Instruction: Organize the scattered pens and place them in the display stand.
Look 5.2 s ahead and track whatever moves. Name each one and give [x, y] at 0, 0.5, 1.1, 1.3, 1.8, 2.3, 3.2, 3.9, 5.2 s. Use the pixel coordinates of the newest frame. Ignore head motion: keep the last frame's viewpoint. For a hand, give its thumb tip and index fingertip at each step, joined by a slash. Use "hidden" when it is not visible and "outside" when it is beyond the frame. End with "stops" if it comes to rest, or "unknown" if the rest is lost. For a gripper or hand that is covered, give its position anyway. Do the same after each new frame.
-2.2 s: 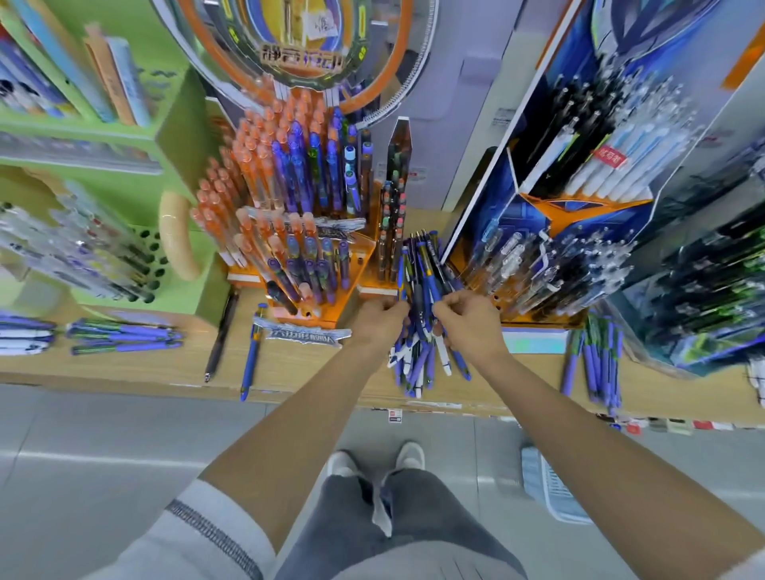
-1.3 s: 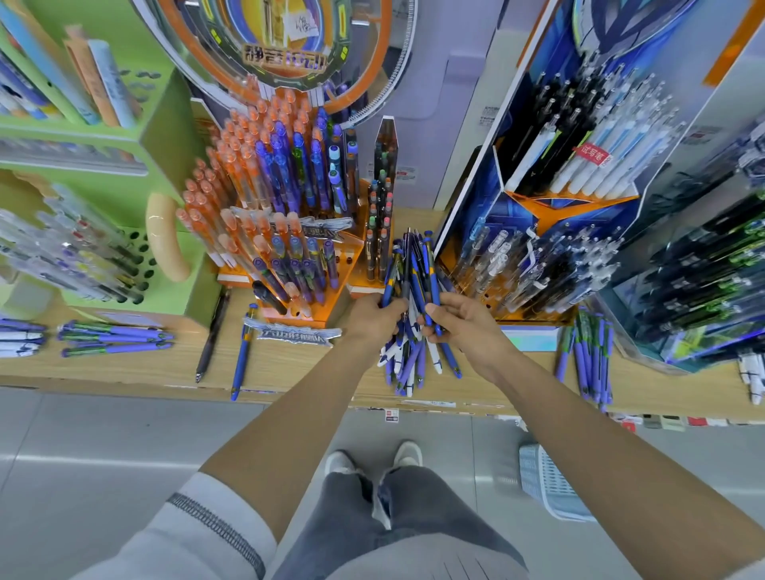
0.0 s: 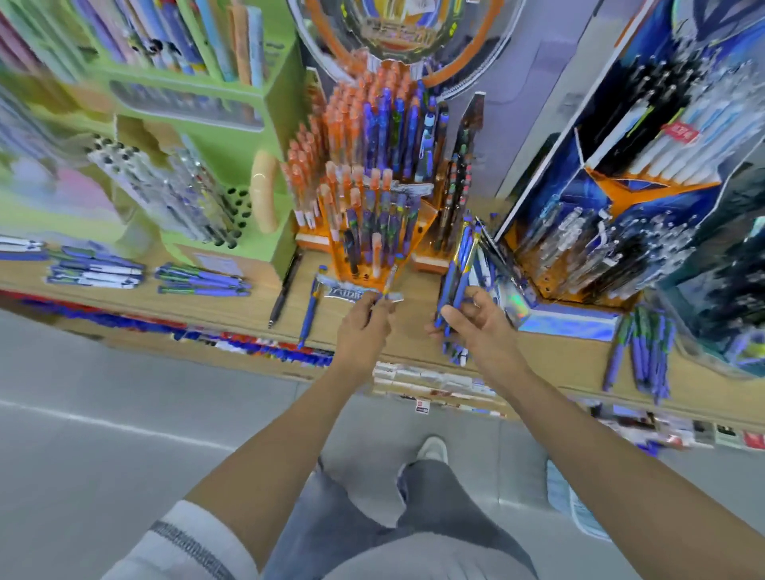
bunch of blue pens with yellow accents: [455, 277] [333, 352] [312, 303] [307, 295] [309, 291] [307, 293] stops
blue pen with yellow accents: [388, 285] [292, 298] [296, 288] [293, 287] [291, 300] stops
black pens: [285, 288] [285, 288] [285, 288] [285, 288] [285, 288] [270, 304] [429, 288] [454, 273] [457, 263]
left hand: [384, 300]/[388, 314] [289, 323]/[290, 329] [282, 310]/[297, 287] [279, 305]/[290, 295] [265, 301]/[253, 321] [256, 323]/[260, 325] [423, 300]/[426, 309] [453, 287]/[455, 294] [460, 278]/[457, 277]
right hand: [442, 309]/[444, 299] [317, 382]/[322, 371] [298, 320]/[316, 311] [293, 312]/[313, 304] [294, 318]/[312, 314] [288, 322]/[310, 305] [495, 283]/[509, 266] [499, 281]/[503, 262] [489, 265]/[502, 263]

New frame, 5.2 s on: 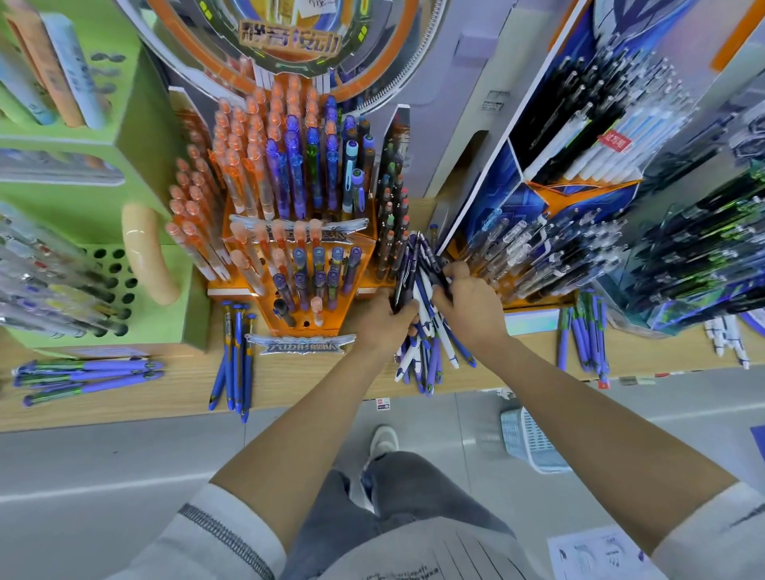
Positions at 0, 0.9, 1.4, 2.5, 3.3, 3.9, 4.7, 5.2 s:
black pens: [403, 281] [403, 284] [439, 316] outside outside outside outside outside
bunch of black pens: [438, 273] [443, 274] [477, 340] outside outside outside outside outside
left hand: [410, 301]/[407, 299] [404, 299]/[409, 299] [438, 317]/[440, 339] outside outside outside outside [751, 121]/[754, 115]
right hand: [437, 282]/[449, 275] [433, 282]/[440, 276] [463, 344]/[462, 338] outside outside outside outside [757, 98]/[761, 94]

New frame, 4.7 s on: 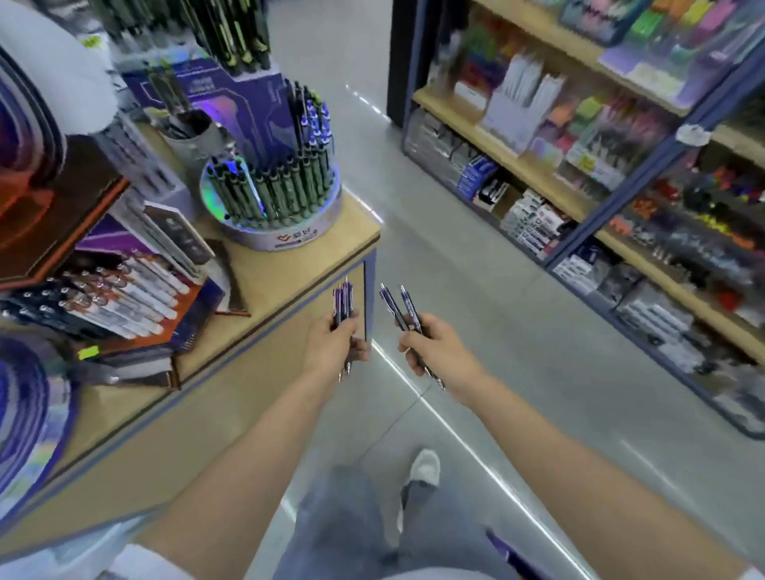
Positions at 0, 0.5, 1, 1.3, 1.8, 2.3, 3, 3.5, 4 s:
black pens: [343, 321] [269, 298] [247, 270] [246, 258] [244, 257] [247, 257] [246, 275] hidden hidden
bunch of black pens: [409, 328] [326, 285] [291, 268] [275, 261] [269, 263] [268, 264] [258, 269] hidden hidden
left hand: [354, 325]/[361, 316] [279, 311]/[285, 305] [273, 294]/[271, 282] [276, 287]/[275, 282] [263, 279]/[255, 291] [270, 287]/[251, 283] [228, 382]/[232, 385] outside outside
right hand: [402, 341]/[398, 332] [325, 296]/[321, 292] [294, 276]/[293, 281] [295, 274]/[275, 274] [283, 272]/[283, 265] [291, 280]/[277, 268] [237, 345]/[225, 352] outside outside

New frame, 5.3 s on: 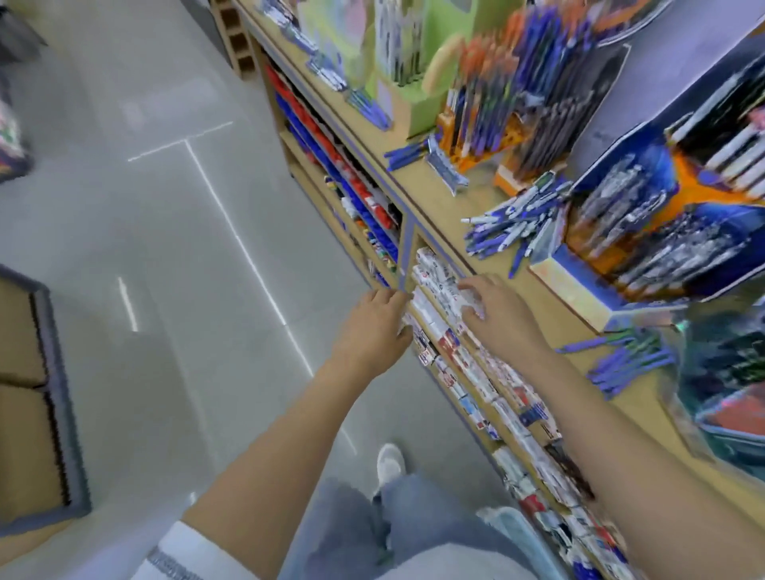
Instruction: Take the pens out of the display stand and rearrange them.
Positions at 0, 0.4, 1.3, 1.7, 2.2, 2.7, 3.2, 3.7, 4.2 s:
bunch of white pens with blue-green grips: hidden hidden hidden hidden hidden [544, 209] [550, 212] [547, 211] [561, 196]
left hand: [407, 320]/[409, 289] [414, 221]/[427, 199] [469, 187]/[479, 191] [495, 199]/[496, 215] [506, 198]/[503, 212] [528, 205]/[507, 209] [529, 194]/[508, 208] [519, 190]/[504, 194] [502, 198]/[500, 200]
right hand: [465, 306]/[459, 283] [429, 225]/[430, 203] [520, 200]/[535, 204] [530, 195]/[543, 207] [543, 194]/[538, 196] [544, 210]/[536, 211] [542, 225]/[533, 225] [512, 225]/[525, 226] [532, 209]/[536, 207]

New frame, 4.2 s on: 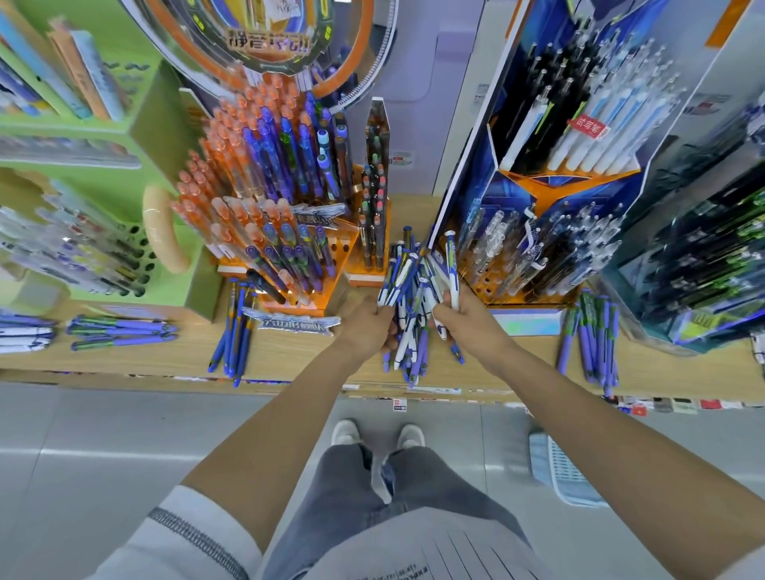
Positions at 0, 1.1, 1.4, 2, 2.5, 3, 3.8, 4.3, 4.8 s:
bunch of white pens with blue-green grips: [397, 287] [402, 303] [403, 305] [383, 314] [446, 372] [709, 449] outside outside outside
bunch of white pens with blue-green grips: [448, 277] [447, 281] [446, 280] [435, 297] [505, 385] [749, 488] outside outside outside
left hand: [386, 308]/[391, 317] [407, 321]/[406, 334] [403, 318]/[420, 325] [393, 327]/[392, 350] [452, 397]/[439, 414] [704, 476]/[702, 493] outside outside outside
right hand: [435, 309]/[441, 308] [441, 309]/[436, 300] [444, 305]/[445, 299] [431, 314]/[432, 320] [499, 415]/[499, 416] [759, 522]/outside outside outside outside

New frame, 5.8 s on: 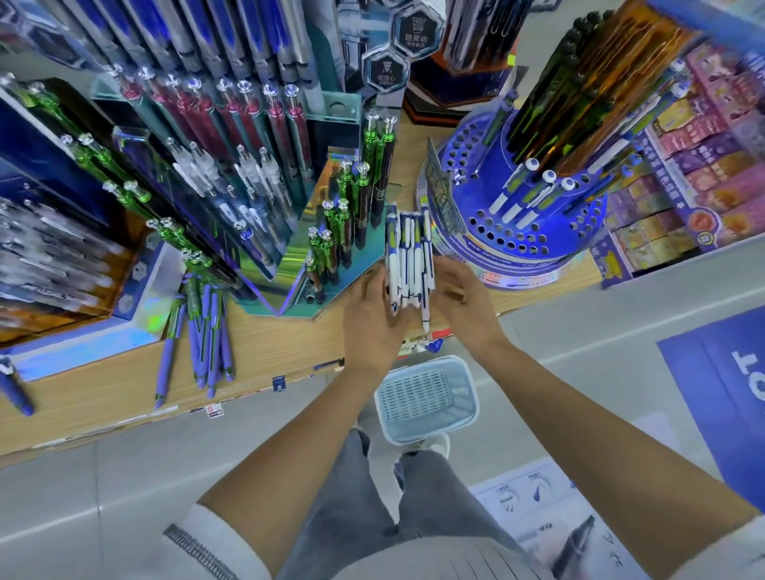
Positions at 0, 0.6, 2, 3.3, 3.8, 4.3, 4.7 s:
bunch of white pens with blue-green grips: [400, 261] [397, 281] stops
bunch of white pens with blue-green grips: [420, 261] [418, 279] stops
left hand: [408, 306]/[382, 266] [281, 402]/[284, 379] outside outside outside outside outside
right hand: [432, 295]/[429, 262] [328, 388]/[321, 383] outside outside outside outside outside

